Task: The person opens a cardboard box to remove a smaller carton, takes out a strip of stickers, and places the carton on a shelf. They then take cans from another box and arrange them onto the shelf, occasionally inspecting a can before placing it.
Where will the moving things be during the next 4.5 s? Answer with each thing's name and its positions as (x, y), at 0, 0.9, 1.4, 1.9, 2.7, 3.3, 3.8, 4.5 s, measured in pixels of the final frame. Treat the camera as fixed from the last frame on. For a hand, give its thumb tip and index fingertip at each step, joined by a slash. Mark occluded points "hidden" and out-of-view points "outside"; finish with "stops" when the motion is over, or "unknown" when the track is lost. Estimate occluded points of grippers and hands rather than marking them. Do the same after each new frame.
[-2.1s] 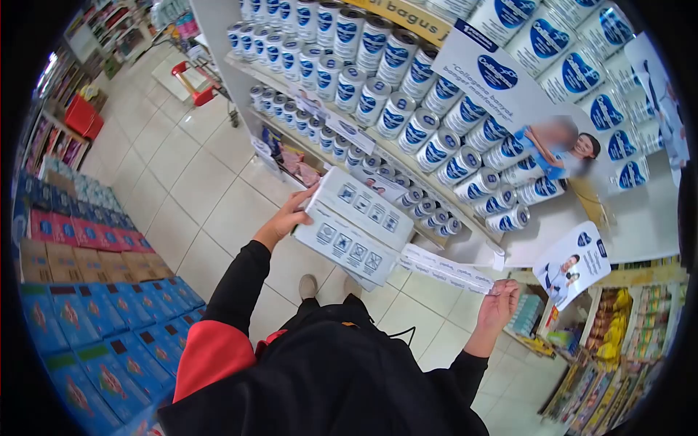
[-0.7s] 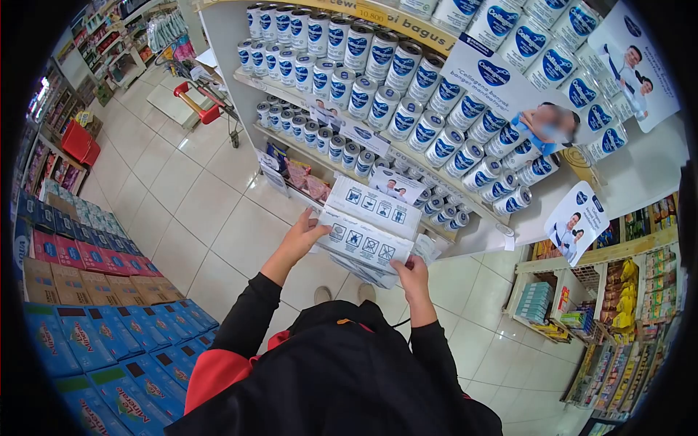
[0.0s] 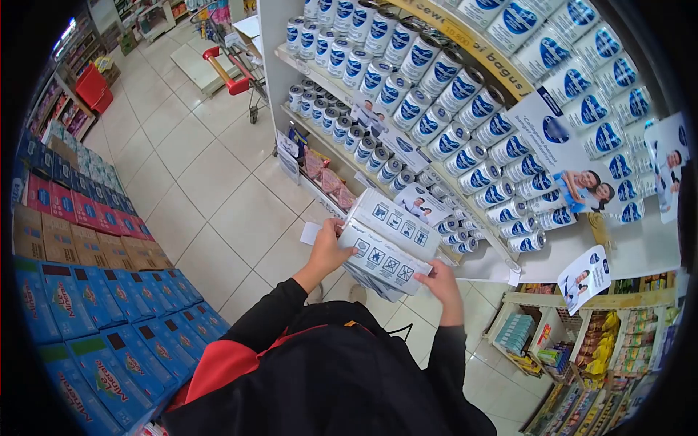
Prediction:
white cardboard box of cans: (387, 244) (393, 232) (392, 238) (408, 241) (403, 242) (396, 252) (392, 255) (391, 255)
left hand: (356, 251)/(341, 225) (354, 264)/(352, 222) (344, 245)/(355, 225) (395, 201)/(381, 199) (396, 222)/(383, 187) (386, 258)/(381, 195) (384, 251)/(378, 198) (328, 216)/(337, 203)
right hand: (414, 277)/(422, 268) (352, 220)/(361, 225) (358, 234)/(365, 240) (360, 234)/(367, 238) (384, 274)/(373, 257) (363, 319)/(371, 306) (394, 275)/(432, 261) (454, 283)/(452, 274)

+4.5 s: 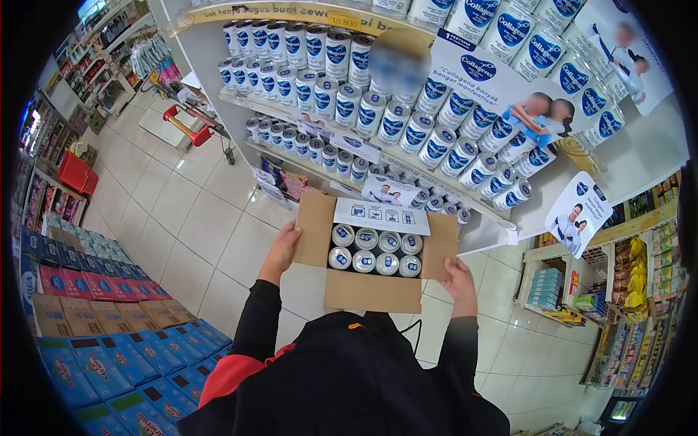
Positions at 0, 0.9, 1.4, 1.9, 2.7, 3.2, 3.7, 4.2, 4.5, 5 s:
white and blue Collagena can: hidden hidden hidden hidden (177, 104) (169, 41) outside outside outside outside
left hand: (299, 231)/(305, 216) (348, 288)/(316, 243) unknown
right hand: (446, 260)/(442, 252) (401, 196)/(407, 194) (390, 177)/(401, 186) (336, 219)/(358, 198) (183, 102)/(198, 68) (173, 28)/(189, 13) outside outside unknown

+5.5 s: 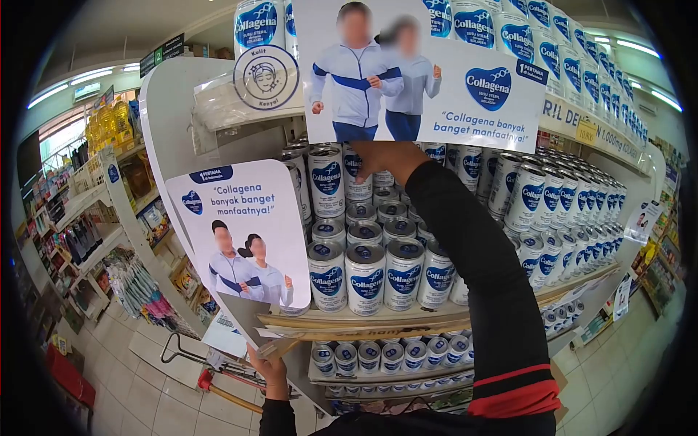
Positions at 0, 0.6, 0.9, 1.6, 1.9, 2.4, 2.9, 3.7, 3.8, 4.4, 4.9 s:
white and blue Collagena can: (359, 174) (358, 175) (358, 164) (332, 347) (300, 358) (270, 362) (271, 360) (342, 364) (365, 360) (377, 165) (359, 172)
left hand: (270, 345)/(265, 341) (270, 344)/(264, 341) (270, 344)/(261, 341) (353, 393)/(313, 341) (299, 394)/(289, 354) (281, 393)/(271, 362) (277, 395)/(271, 365) (339, 407)/(325, 358) (357, 406)/(347, 352) (246, 312)/(239, 299) (246, 311)/(237, 299)

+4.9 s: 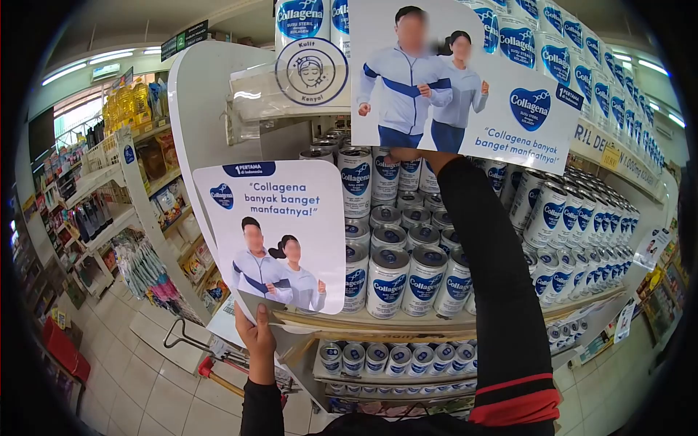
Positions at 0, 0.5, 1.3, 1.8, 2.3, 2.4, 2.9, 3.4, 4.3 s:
white and blue Collagena can: hidden hidden hidden hidden hidden hidden (561, 394) (499, 233) (417, 171)
left hand: (261, 306)/(252, 292) (260, 306)/(250, 293) (256, 298)/(244, 293) (244, 296)/(236, 287) (246, 304)/(241, 295) (252, 306)/(248, 295) (256, 306)/(248, 294) (260, 307)/(253, 296) (261, 308)/(256, 299)
right hand: (377, 151)/(387, 151) (379, 149)/(390, 146) (558, 356)/(565, 336) (549, 421)/(553, 416) (501, 409)/(519, 401) (496, 410)/(518, 399) (557, 393)/(575, 382) (503, 260)/(524, 217) (403, 157)/(414, 141)

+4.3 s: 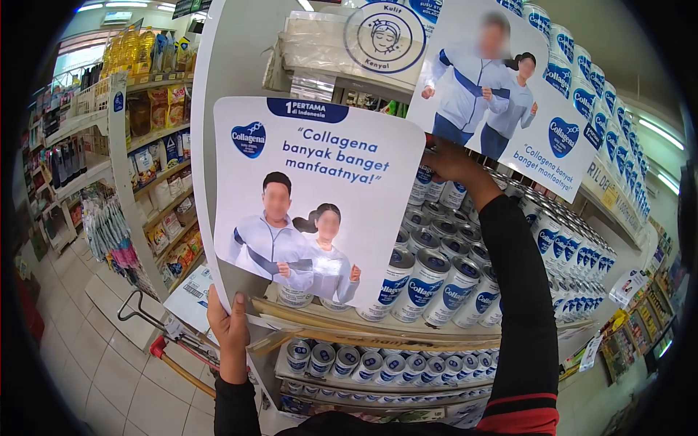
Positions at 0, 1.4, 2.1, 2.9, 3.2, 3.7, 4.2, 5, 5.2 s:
white and blue Collagena can: hidden hidden outside (537, 389) (494, 385) (465, 381) (498, 210) (447, 184) (447, 183)
left hand: (238, 293)/(234, 282) (229, 295)/(216, 278) (200, 285)/(198, 269) (336, 391)/(331, 383) (452, 398)/(449, 368) (439, 409)/(439, 372) (242, 327)/(211, 308) (245, 324)/(230, 310) (247, 325)/(232, 311)
right hand: (414, 158)/(424, 146) (567, 388)/(575, 366) (466, 434)/(483, 432) (544, 400)/(555, 379) (508, 400)/(518, 364) (476, 388)/(488, 355) (489, 229)/(504, 193) (448, 180)/(454, 164) (445, 176)/(452, 163)

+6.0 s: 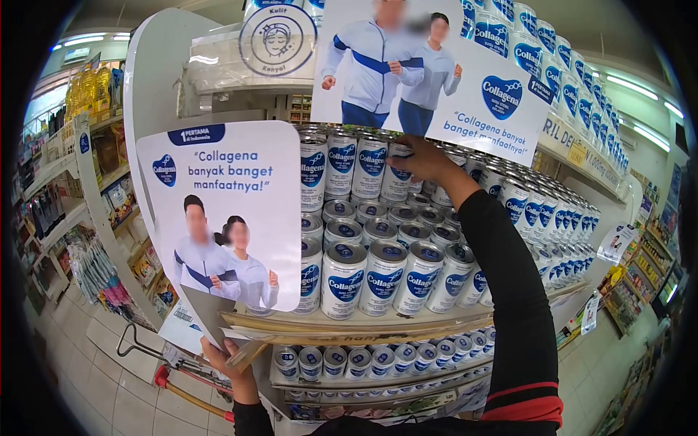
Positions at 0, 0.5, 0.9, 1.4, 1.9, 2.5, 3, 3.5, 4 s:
white and blue Collagena can: (398, 170) (445, 189) stops
white and blue Collagena can: hidden hidden (487, 416) (484, 418) (481, 424) outside outside outside (517, 235)
left hand: (223, 340)/(212, 330) (214, 336)/(199, 331) (209, 332)/(206, 322) (216, 343)/(207, 336) (212, 394)/(191, 382) outside/(164, 428) outside outside/(410, 425) outside
right hand: (387, 163)/(399, 142) (554, 334)/(561, 288) (544, 399)/(547, 395) (470, 426)/(476, 418) (479, 419)/(487, 414) outside outside (458, 431)/(455, 412) (510, 245)/(533, 204)

